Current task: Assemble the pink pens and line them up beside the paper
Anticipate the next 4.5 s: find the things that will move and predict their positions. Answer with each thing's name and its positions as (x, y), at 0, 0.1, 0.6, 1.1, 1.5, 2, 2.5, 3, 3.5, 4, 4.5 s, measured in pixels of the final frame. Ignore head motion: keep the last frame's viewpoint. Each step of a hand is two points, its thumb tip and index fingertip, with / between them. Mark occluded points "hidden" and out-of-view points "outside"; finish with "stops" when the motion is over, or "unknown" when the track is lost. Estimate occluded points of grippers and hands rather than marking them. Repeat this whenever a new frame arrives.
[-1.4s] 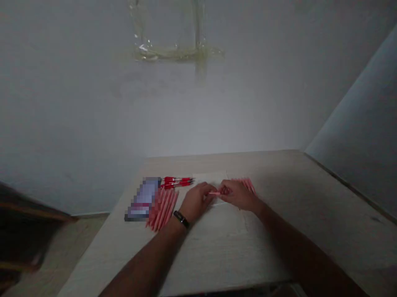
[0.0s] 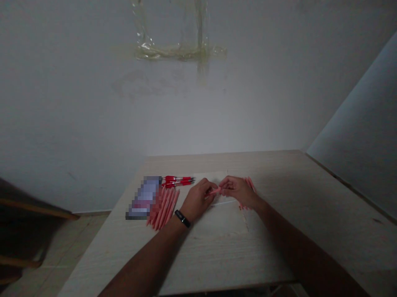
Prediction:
right hand: (221, 192)/(221, 189) (221, 192)/(221, 189) (220, 192)/(222, 192) (223, 192)/(224, 193) (223, 195)/(225, 198) (225, 196)/(226, 198) (221, 189)/(222, 190) (219, 192)/(220, 192) (218, 197)/(218, 194) (220, 193)/(222, 191) (222, 189)/(223, 189)

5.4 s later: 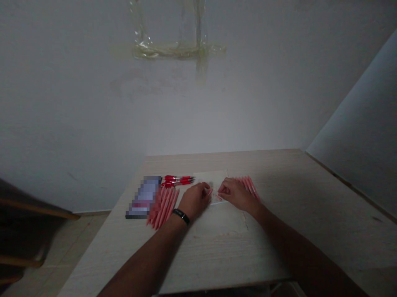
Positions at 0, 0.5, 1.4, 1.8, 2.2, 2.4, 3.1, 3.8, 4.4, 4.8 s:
left hand: (211, 194)/(210, 192) (211, 194)/(210, 193) (200, 183)/(199, 186) (202, 183)/(199, 189) (207, 190)/(206, 192) (207, 189)/(207, 192) (203, 183)/(202, 188) (204, 182)/(205, 185) (203, 183)/(204, 179) (211, 191)/(212, 190)
right hand: (220, 194)/(221, 195) (218, 200)/(218, 200) (232, 181)/(233, 183) (236, 178)/(239, 182) (231, 178)/(232, 181) (231, 178)/(231, 182) (235, 179)/(237, 183) (237, 177)/(236, 179) (238, 175)/(243, 183) (227, 187)/(229, 190)

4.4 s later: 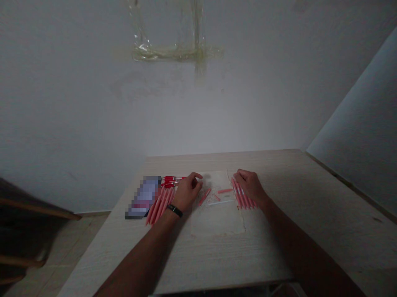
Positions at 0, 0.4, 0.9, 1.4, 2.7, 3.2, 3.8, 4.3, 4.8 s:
pink pen barrel: (205, 197) (205, 197) (205, 197) (205, 197) (205, 197) (205, 197) (205, 197) (205, 197) (210, 190)
small pink pen plunger: (216, 197) (216, 197) (217, 197) (215, 195) (216, 190) (217, 192) (216, 190) (223, 185) (222, 185)
left hand: (202, 183)/(202, 179) (209, 191)/(211, 190) (211, 198)/(214, 198) (208, 192)/(209, 193) (211, 192)/(213, 192) (212, 193)/(217, 185) (211, 190)/(214, 181) (204, 192)/(205, 187) (213, 191)/(210, 188)
right hand: (236, 175)/(241, 183) (225, 187)/(228, 190) (220, 196)/(221, 197) (221, 197)/(221, 197) (221, 190)/(221, 191) (218, 193)/(217, 193) (218, 191)/(219, 191) (224, 185)/(223, 186) (223, 185)/(223, 186)

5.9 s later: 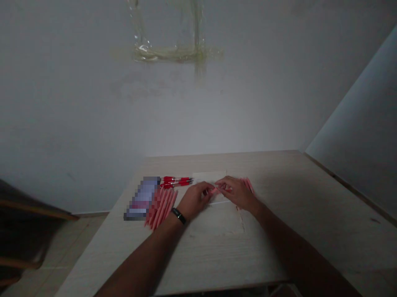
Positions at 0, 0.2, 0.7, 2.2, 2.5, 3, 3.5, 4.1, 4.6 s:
left hand: (214, 193)/(215, 192) (213, 191)/(213, 190) (212, 189)/(209, 189) (208, 191)/(207, 192) (204, 189)/(204, 189) (208, 191)/(208, 190) (207, 190)/(208, 187) (206, 193)/(208, 183) (212, 193)/(209, 195)
right hand: (221, 190)/(216, 186) (225, 186)/(220, 183) (226, 187)/(225, 188) (229, 200)/(229, 201) (230, 201)/(229, 203) (230, 201)/(230, 201) (230, 201)/(230, 202) (226, 199)/(224, 199) (225, 196)/(224, 196)

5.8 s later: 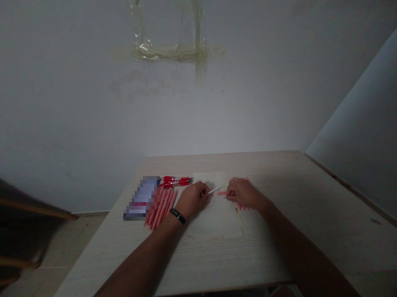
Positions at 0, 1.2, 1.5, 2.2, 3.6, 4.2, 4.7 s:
pink pen grip section: (222, 193) (222, 193) (222, 193) (227, 182) (221, 191) (224, 186) (224, 186)
white pen refill: (215, 190) (220, 195) (220, 191) (214, 187) (213, 191) (216, 179) (216, 180)
left hand: (210, 194)/(208, 195) (208, 198)/(211, 198) (208, 196)/(210, 195) (210, 192)/(207, 193) (214, 193)/(214, 186) (212, 191)/(211, 174) (211, 192)/(211, 174)
right hand: (229, 197)/(230, 198) (226, 194)/(227, 194) (226, 194)/(224, 189) (230, 183)/(230, 183) (219, 194)/(219, 193) (223, 187)/(223, 187) (224, 188)/(224, 188)

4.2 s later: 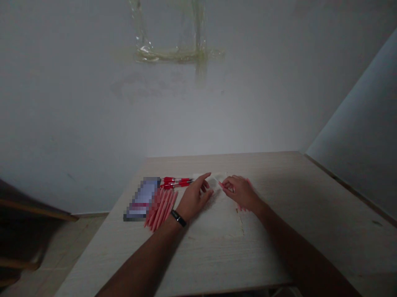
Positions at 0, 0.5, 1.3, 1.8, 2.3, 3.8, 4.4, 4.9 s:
pink pen barrel: (213, 196) (213, 196) (209, 195) (212, 192) (204, 184) (211, 191) stops
left hand: (212, 192)/(211, 175) (211, 193)/(211, 175) (210, 192)/(209, 188) (209, 195)/(212, 187) (208, 189)/(209, 186) (209, 193)/(214, 191) stops

